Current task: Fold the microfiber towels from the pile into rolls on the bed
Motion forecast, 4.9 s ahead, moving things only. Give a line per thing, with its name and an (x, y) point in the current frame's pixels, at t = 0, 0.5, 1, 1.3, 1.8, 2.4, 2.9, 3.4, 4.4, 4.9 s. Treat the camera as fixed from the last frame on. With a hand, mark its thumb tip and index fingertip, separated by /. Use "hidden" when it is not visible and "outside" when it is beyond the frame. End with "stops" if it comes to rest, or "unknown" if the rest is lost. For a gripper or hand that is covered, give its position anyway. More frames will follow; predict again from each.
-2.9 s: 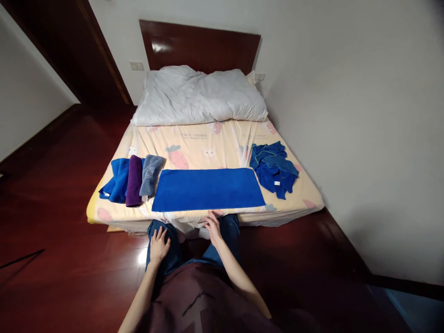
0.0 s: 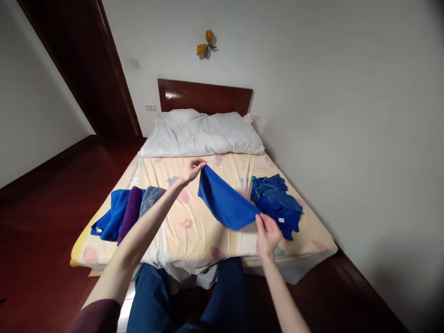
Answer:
royal blue microfiber towel: (226, 203) (208, 184) (210, 201) (216, 236) (199, 262) (198, 191) (197, 220) (195, 228) (195, 234) (196, 235)
left hand: (207, 163)/(206, 164) (169, 149)/(167, 142) (161, 171)/(162, 163) (151, 231)/(155, 221) (160, 219)/(161, 215) (168, 204)/(166, 193) (171, 244)/(170, 239) (165, 254)/(164, 250) (177, 203)/(176, 204) (179, 203)/(180, 203)
right hand: (257, 217)/(259, 214) (264, 164)/(267, 159) (263, 191)/(270, 182) (273, 238)/(280, 228) (245, 219)/(248, 217) (236, 203)/(239, 200) (219, 240)/(221, 241) (221, 254)/(223, 252) (213, 204)/(213, 203) (216, 202)/(215, 203)

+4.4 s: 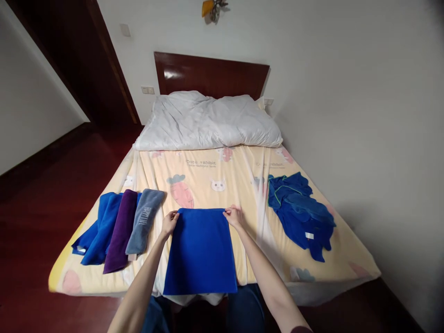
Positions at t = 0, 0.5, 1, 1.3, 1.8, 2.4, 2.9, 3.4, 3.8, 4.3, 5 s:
left hand: (178, 213)/(178, 211) (181, 211)/(182, 211) (181, 210)/(182, 210) (188, 211)/(190, 204) (171, 288)/(168, 268) (179, 282)/(184, 263) (192, 225)/(187, 208) outside/(175, 322) (166, 313)/(166, 292) (164, 292)/(165, 290) (167, 301)/(170, 286)
right hand: (223, 213)/(223, 212) (226, 209)/(225, 210) (226, 209)/(224, 209) (220, 211)/(218, 204) (228, 277)/(227, 259) (237, 324)/(239, 303) (239, 317)/(238, 297) (240, 319)/(240, 301) (248, 305)/(248, 294) (237, 285)/(238, 283) (236, 295)/(235, 281)

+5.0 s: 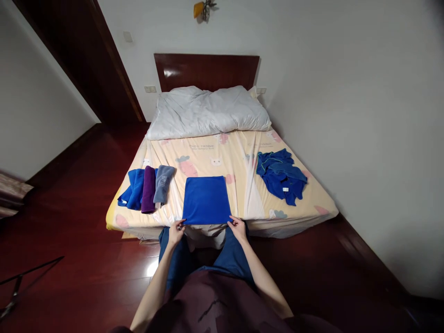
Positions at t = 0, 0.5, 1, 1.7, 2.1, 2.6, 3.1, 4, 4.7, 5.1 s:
left hand: (184, 226)/(185, 219) (186, 211)/(184, 212) (186, 209)/(185, 210) (192, 218)/(196, 210) (187, 217)/(194, 209) (184, 226)/(192, 216) (182, 222)/(187, 215) (182, 213)/(182, 218) (191, 219)/(193, 210) (185, 219)/(193, 209)
right hand: (229, 221)/(229, 216) (228, 211)/(228, 209) (227, 206)/(228, 208) (223, 215)/(218, 208) (224, 215)/(220, 206) (230, 222)/(222, 214) (232, 220)/(226, 212) (230, 212)/(230, 216) (219, 217)/(217, 208) (224, 218)/(220, 208)

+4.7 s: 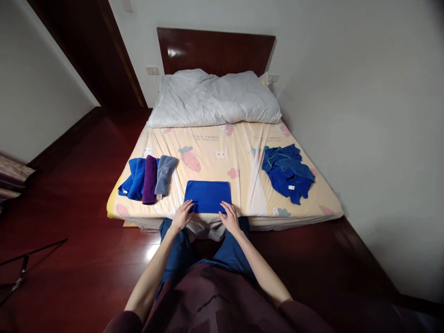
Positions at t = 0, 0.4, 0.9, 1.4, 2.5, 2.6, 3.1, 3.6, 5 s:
left hand: (193, 212)/(195, 204) (186, 212)/(195, 202) (183, 217)/(192, 208) (186, 208)/(186, 207) (195, 215)/(200, 205) (196, 215)/(203, 205) (190, 211)/(198, 200) (185, 212)/(192, 203) (190, 212)/(191, 200)
right hand: (222, 212)/(220, 203) (226, 213)/(222, 203) (232, 216)/(225, 207) (231, 209)/(231, 210) (223, 213)/(218, 205) (221, 213)/(215, 205) (226, 210)/(222, 200) (233, 209)/(225, 201) (223, 207)/(221, 197)

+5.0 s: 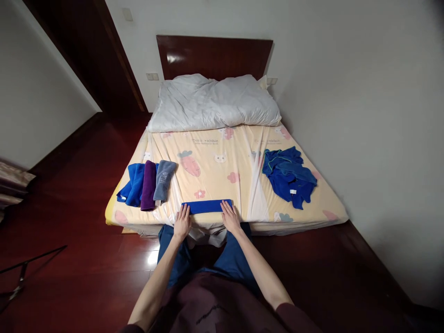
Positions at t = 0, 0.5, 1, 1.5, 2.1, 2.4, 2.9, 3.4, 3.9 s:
royal blue microfiber towel: (207, 206) (204, 208) (206, 209) (206, 202) (185, 195) (167, 196) (160, 200) (153, 191) (153, 191)
left hand: (189, 218)/(190, 206) (186, 222)/(188, 224) (186, 210)/(187, 217) (185, 200)/(184, 200) (167, 192)/(167, 186) (144, 192)/(145, 186) (137, 195)/(137, 190) (164, 206)/(168, 202) (158, 214)/(166, 210)
right hand: (223, 213)/(220, 203) (225, 207)/(220, 199) (224, 210)/(222, 203) (222, 210)/(220, 203) (190, 211)/(190, 204) (169, 212)/(172, 207) (164, 214)/(164, 212) (191, 228)/(193, 222) (212, 253)/(213, 252)

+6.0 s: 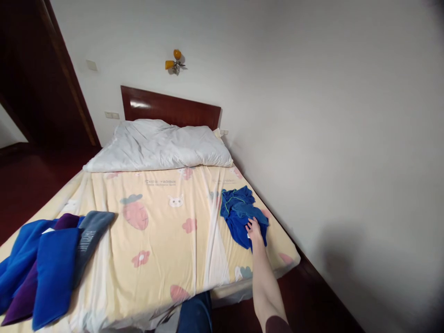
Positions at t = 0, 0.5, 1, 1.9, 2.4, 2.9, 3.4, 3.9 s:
lighter blue microfiber towel: (248, 210) (242, 206) (230, 216) (154, 295) (161, 289) (136, 322) outside outside
right hand: (249, 219)/(251, 215) (247, 210)/(247, 205) (242, 210)/(243, 201) (166, 272)/(164, 267) (166, 272)/(164, 267) (155, 328)/(164, 300) outside/(164, 330) outside

